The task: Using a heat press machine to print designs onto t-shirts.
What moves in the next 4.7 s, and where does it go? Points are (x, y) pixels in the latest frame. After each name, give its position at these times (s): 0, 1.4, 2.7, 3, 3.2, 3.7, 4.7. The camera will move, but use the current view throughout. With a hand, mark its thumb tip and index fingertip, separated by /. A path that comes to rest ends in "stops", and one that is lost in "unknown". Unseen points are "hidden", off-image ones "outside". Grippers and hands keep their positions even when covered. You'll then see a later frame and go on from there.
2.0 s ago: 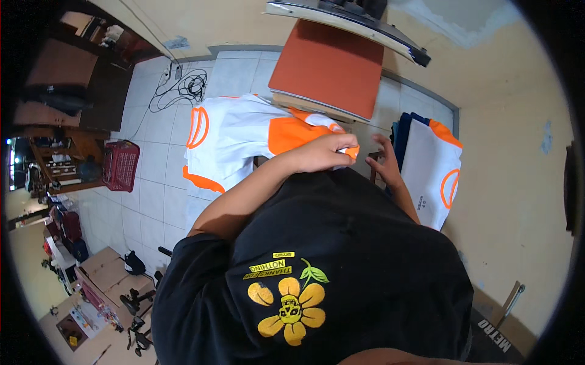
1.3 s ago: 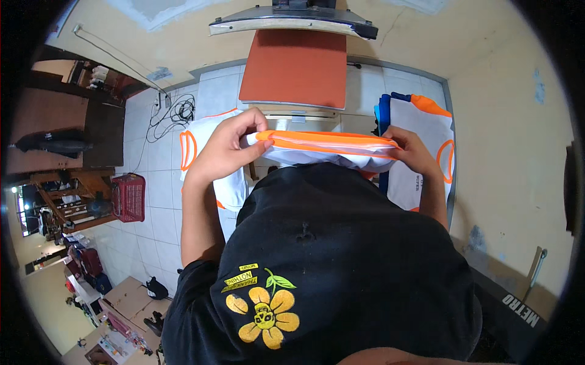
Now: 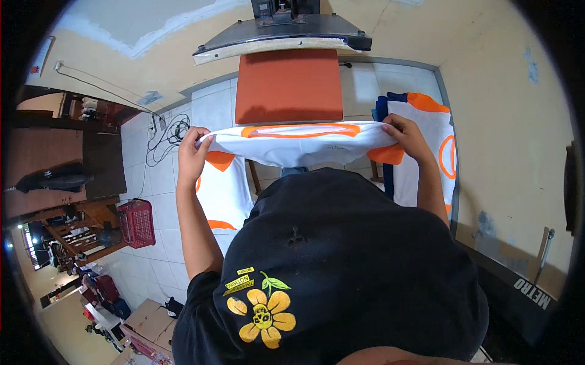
white t-shirt with orange sleeves: (300, 146) (291, 107) (289, 115) (281, 113) (285, 112) (284, 103) (283, 95)
left hand: (210, 137)/(208, 136) (236, 134)/(239, 136) (225, 101)/(230, 101) (249, 105)/(250, 100) (252, 104)/(251, 100) (266, 119)/(267, 102) (252, 141)/(246, 122)
right hand: (385, 125)/(385, 128) (349, 126)/(345, 128) (364, 88)/(358, 90) (307, 79)/(301, 84) (299, 89)/(296, 94) (302, 131)/(295, 107) (335, 139)/(339, 116)

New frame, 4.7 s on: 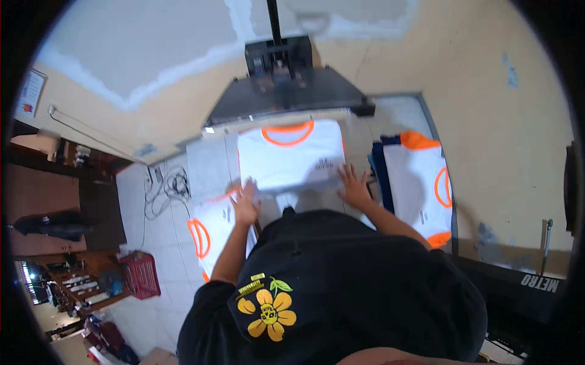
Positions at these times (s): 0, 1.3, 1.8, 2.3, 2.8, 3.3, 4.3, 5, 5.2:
white t-shirt with orange sleeves: (291, 162) (277, 163) (248, 177) hidden hidden hidden hidden hidden hidden
black heat press lid with lever handle: (287, 96) (279, 93) (278, 128) (290, 136) stops
left hand: (258, 201)/(251, 184) (249, 188)/(250, 190) (229, 182)/(249, 192) (249, 190)/(248, 193) stops
right hand: (338, 192)/(340, 169) outside (245, 140)/(289, 143) (270, 171)/(288, 169) (272, 173)/(281, 156) (274, 171)/(282, 156) stops

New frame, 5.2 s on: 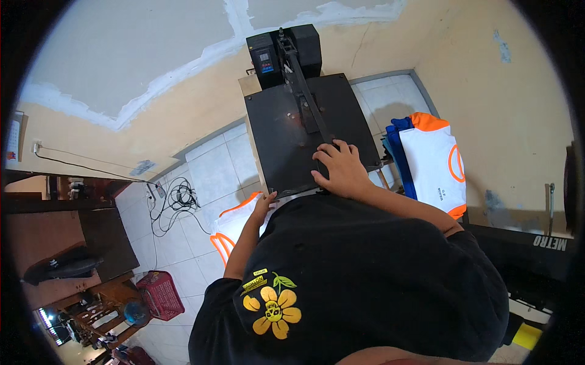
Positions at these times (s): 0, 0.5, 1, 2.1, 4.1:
black heat press lid with lever handle: (311, 132) (312, 132) (310, 132) (312, 131) (313, 98)
left hand: (275, 192)/(275, 193) (275, 191)/(278, 194) (274, 192)/(270, 188) (275, 192)/(273, 188) (258, 230)/(258, 227)
right hand: (318, 173)/(320, 157) (318, 173)/(320, 157) (318, 174)/(320, 158) (319, 173)/(321, 157) outside

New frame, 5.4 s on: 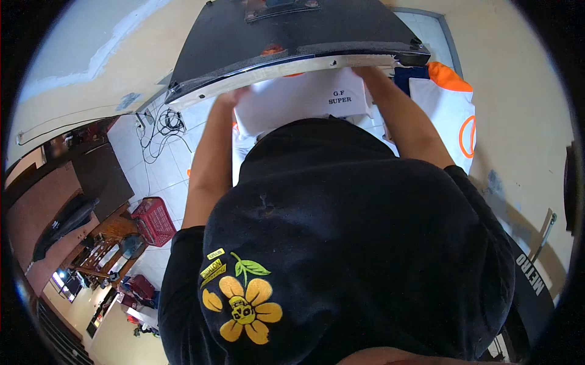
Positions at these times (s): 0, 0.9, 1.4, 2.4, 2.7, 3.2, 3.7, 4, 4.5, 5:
white t-shirt with orange sleeves: (300, 99) (306, 97) (305, 96) (469, 179) (495, 175) (474, 161) (435, 147) (445, 151) (444, 139) (444, 139)
left hand: (252, 69)/(262, 68) (210, 119)/(214, 116) (259, 129)/(264, 126) (431, 73)/(432, 70) (516, 71)/(512, 71) (457, 78)/(453, 77) (405, 79)/(403, 75) (405, 80)/(411, 70) (396, 111)/(398, 103) (313, 157)/(311, 151)
right hand: (333, 67)/(330, 61) (395, 103)/(389, 101) (375, 110)/(373, 116) (516, 238)/(514, 238) (526, 250)/(525, 253) (466, 227)/(465, 230) (409, 205)/(409, 206) (414, 205)/(420, 204) (412, 183)/(414, 172) (409, 149)/(412, 143)

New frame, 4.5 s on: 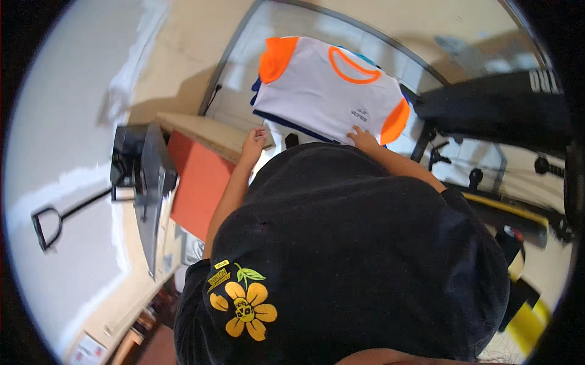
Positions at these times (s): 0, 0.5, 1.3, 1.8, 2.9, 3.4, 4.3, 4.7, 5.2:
white t-shirt with orange sleeves: (246, 264) (246, 264) (263, 259) (263, 255) (245, 281) (264, 255) (242, 231) (220, 203) (252, 196)
left hand: (265, 137)/(261, 130) (267, 224)/(264, 221) (272, 286)/(268, 290) (269, 281)/(270, 282) (261, 312)/(253, 304) (243, 319)/(235, 319) (212, 293)/(211, 294) (175, 258)/(174, 254) (187, 230)/(185, 228)
right hand: (356, 143)/(347, 135) (323, 127)/(322, 117) (274, 179)/(273, 172) (303, 164)/(304, 157) (271, 261)/(256, 260) (284, 222)/(266, 209) (266, 170)/(263, 165) (209, 136)/(212, 132) (233, 108)/(231, 103)

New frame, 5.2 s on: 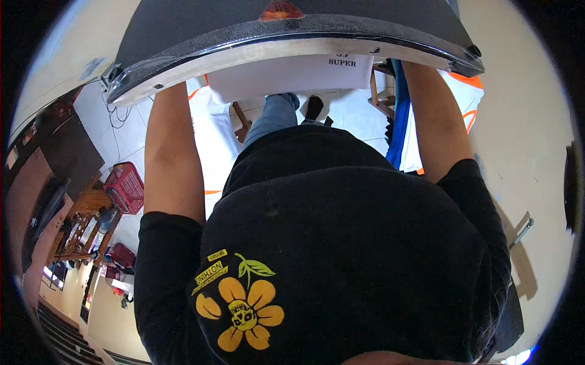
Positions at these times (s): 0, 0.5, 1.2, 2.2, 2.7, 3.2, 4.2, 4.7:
white t-shirt with orange sleeves: (288, 78) (288, 52) (287, 54) (285, 57) (288, 60) (286, 58) (282, 49) (287, 41)
black heat press lid with lever handle: (292, 16) (292, 16) (292, 16) (292, 16) (292, 16) (292, 16) outside outside
left hand: (186, 39)/(183, 34) (193, 75)/(203, 75) (206, 102)/(207, 106) (251, 64)/(230, 44) (229, 44)/(209, 33) (220, 44)/(203, 31) (217, 85)/(218, 89) (227, 85)/(226, 87)
right hand: (388, 20)/(391, 15) (377, 49)/(376, 52) (369, 80)/(369, 81) (315, 61)/(334, 33) (340, 30)/(364, 15) (333, 28)/(346, 14) unknown

